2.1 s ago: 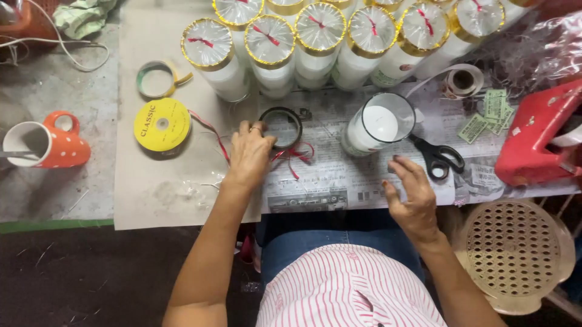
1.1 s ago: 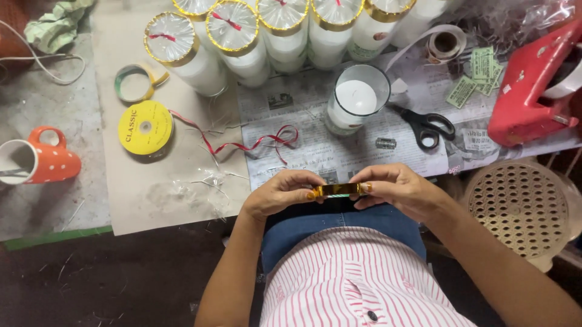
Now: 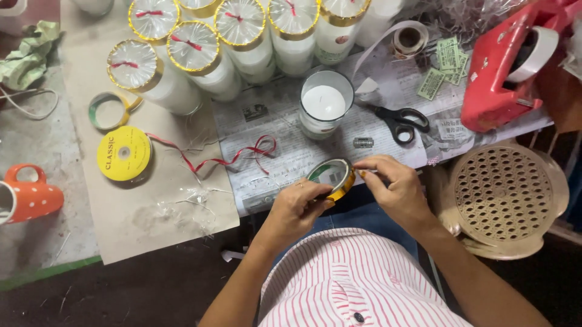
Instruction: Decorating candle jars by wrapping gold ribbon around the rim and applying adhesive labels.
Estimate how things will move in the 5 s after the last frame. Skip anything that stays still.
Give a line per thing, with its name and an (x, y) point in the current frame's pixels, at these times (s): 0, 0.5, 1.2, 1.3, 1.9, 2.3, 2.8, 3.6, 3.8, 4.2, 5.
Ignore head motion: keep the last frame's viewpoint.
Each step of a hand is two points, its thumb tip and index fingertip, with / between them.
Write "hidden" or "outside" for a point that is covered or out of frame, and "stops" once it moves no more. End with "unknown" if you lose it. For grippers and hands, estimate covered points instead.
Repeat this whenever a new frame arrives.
gold foil tape roll: (331, 179) (327, 178) (324, 183) (313, 169) (257, 117) (261, 116) (261, 114) (260, 110) (261, 110) (261, 112) (266, 96)
left hand: (330, 204)/(335, 190) (332, 201)/(336, 189) (340, 204)/(329, 199) (330, 193)/(321, 193) (286, 139)/(270, 143) (288, 137)/(273, 143) (289, 136)/(275, 140) (288, 134)/(274, 138) (289, 135)/(274, 137) (290, 137)/(275, 138) (294, 113)/(279, 120)
right hand: (364, 173)/(354, 165) (356, 166)/(353, 165) (351, 164)/(352, 164) (354, 142)/(358, 146) (364, 123)/(368, 126) (367, 122)/(372, 124) (367, 121)/(372, 123) (363, 106)/(367, 108) (359, 101)/(363, 103) (364, 110)/(357, 107) (314, 138)/(343, 82)

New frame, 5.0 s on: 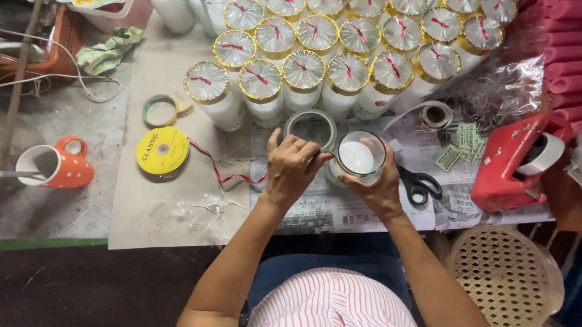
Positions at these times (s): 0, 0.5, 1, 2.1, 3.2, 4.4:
gold foil tape roll: (310, 134) (312, 150) (313, 154) (308, 145) (291, 130) (311, 163)
left hand: (331, 153)/(315, 156) (343, 168)/(324, 175) (343, 172)/(325, 180) (332, 168)/(319, 165) (306, 154)/(293, 152) (343, 179)/(328, 179)
right hand: (340, 179)/(376, 137) (355, 187)/(368, 135) (336, 173)/(386, 147) (357, 194)/(361, 137) (334, 183)/(378, 149) (340, 193)/(390, 151)

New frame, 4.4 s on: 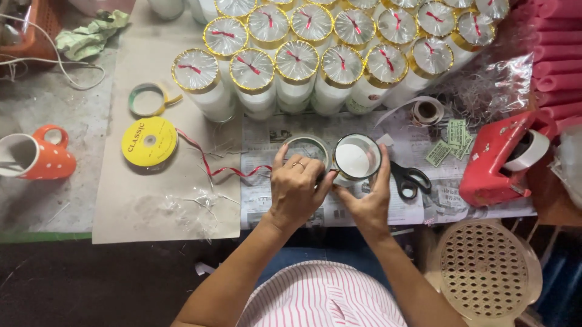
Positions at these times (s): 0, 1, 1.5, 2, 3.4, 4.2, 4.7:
gold foil tape roll: (305, 157) (309, 134) (305, 158) (284, 121) (291, 156) (286, 119) (296, 129)
open glass jar with white candle: (355, 160) (351, 162) (355, 163) (346, 168) (340, 158) (337, 164) (337, 159)
left hand: (336, 173)/(321, 173) (328, 160)/(317, 153) (334, 176)/(321, 175) (296, 150)/(288, 146) (322, 174)/(309, 175) (302, 144)/(293, 138) (313, 151)/(302, 145)
right hand: (333, 188)/(383, 146) (347, 193)/(358, 135) (328, 186)/(374, 145) (326, 188)/(361, 147) (325, 192)/(359, 139) (321, 187)/(350, 139) (336, 189)/(344, 132)

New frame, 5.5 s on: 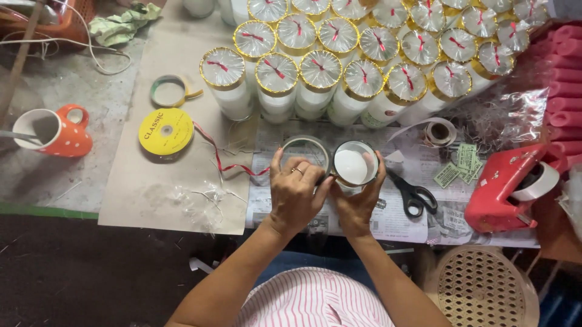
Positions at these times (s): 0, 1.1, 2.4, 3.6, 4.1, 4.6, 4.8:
gold foil tape roll: (305, 159) (317, 131) (294, 135) (308, 142) (310, 134) stops
black-handled scissors: (407, 192) (407, 192) (407, 192) (404, 189) (433, 166) (348, 156) (343, 158)
left hand: (332, 178)/(323, 177) (325, 152)/(320, 146) (304, 163)/(295, 156) (318, 162)/(313, 157) (316, 161)/(314, 158) (313, 155)/(310, 160) (311, 157)/(313, 159)
right hand: (327, 179)/(377, 153) (337, 202)/(352, 147) (325, 189)/(367, 153) (412, 208)/(410, 191) (461, 203)/(442, 155) (366, 168)/(383, 154) (350, 155)/(365, 142)

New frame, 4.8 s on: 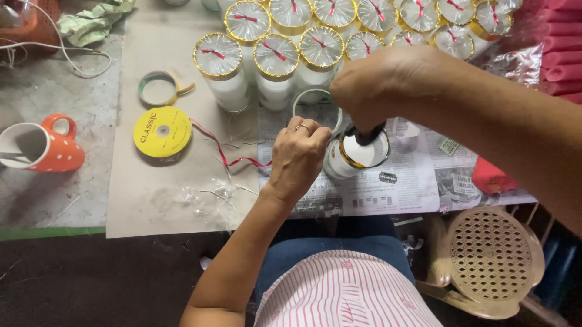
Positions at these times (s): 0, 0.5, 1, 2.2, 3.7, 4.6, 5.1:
gold foil tape roll: (316, 113) (301, 125) stops
open glass jar with white candle: (356, 152) (356, 152) (358, 148) (372, 130) stops
black-handled scissors: (362, 133) (406, 146) (420, 155) stops
strip of clear tape: hidden hidden hidden (533, 186) (384, 188) (371, 148) (371, 145)
left hand: (324, 137)/(326, 139) (317, 154)/(322, 126) (347, 180)/(341, 121) (348, 170)/(314, 128) (386, 186)/(383, 185) (351, 141)/(346, 139) (354, 135)/(350, 133)
right hand: (369, 129)/(382, 113) (421, 167)/(417, 157) (447, 191)/(448, 175) (532, 193)/(534, 198) (427, 186)/(381, 174) (391, 156)/(395, 154) (390, 149)/(394, 148)

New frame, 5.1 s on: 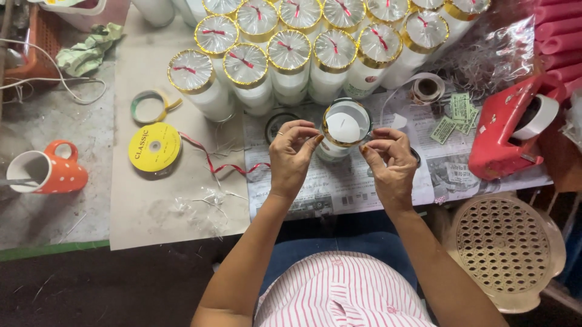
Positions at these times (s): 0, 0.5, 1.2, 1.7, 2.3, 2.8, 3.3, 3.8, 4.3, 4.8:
strip of clear tape: hidden hidden hidden hidden hidden (549, 132) (504, 168) (445, 177) (357, 152) (362, 169)
left hand: (323, 136)/(318, 134) (327, 131)/(324, 126) (332, 142)/(336, 138) (340, 141)/(336, 146) (361, 139)/(364, 121) (348, 147)/(338, 118) (309, 146)/(305, 120) (348, 148)/(329, 99) (314, 157)/(314, 146) (346, 169)/(344, 171)
right hand: (362, 146)/(366, 145) (369, 139)/(379, 127) (358, 150)/(357, 143) (349, 146)/(352, 149) (558, 144)/(558, 137) (551, 129)/(550, 135) (503, 174)/(501, 177) (458, 175)/(445, 178) (371, 147)/(369, 164) (406, 151)/(380, 147)

